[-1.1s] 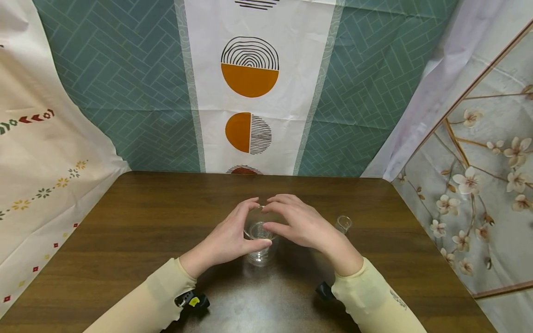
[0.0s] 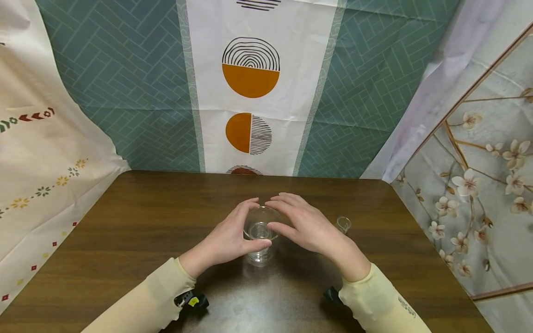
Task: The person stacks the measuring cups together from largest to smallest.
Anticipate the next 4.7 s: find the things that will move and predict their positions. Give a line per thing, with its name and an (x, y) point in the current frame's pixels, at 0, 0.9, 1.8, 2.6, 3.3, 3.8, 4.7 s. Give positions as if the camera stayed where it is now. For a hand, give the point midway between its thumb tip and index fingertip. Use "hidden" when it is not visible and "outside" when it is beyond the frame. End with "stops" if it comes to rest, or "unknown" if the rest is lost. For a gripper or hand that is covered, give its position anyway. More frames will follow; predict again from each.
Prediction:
right hand: (265, 217) (268, 216) (277, 214) unknown

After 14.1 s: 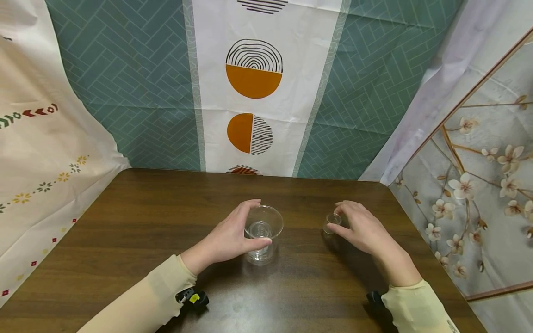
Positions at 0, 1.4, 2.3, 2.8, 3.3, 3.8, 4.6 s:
smallest clear measuring cup: (332, 223) (312, 214) (302, 210) (296, 204) (292, 203) (286, 201) (277, 204)
right hand: (330, 222) (311, 213) (300, 209) (296, 203) (291, 201) (284, 201) (276, 204)

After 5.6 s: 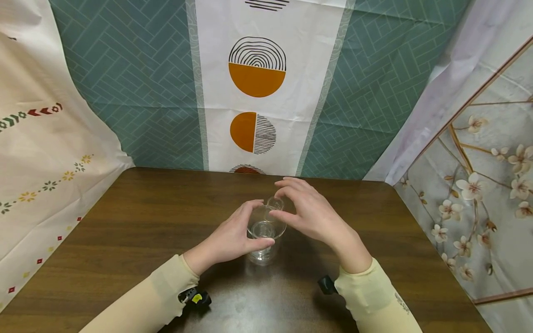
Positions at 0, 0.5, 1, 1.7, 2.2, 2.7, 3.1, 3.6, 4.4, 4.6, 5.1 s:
smallest clear measuring cup: (274, 209) (271, 212) (269, 215) (267, 218) (266, 220) (264, 222) (263, 224) (262, 226) stops
right hand: (272, 209) (270, 211) (268, 213) (264, 217) (263, 219) (262, 221) (261, 223) (261, 225) stops

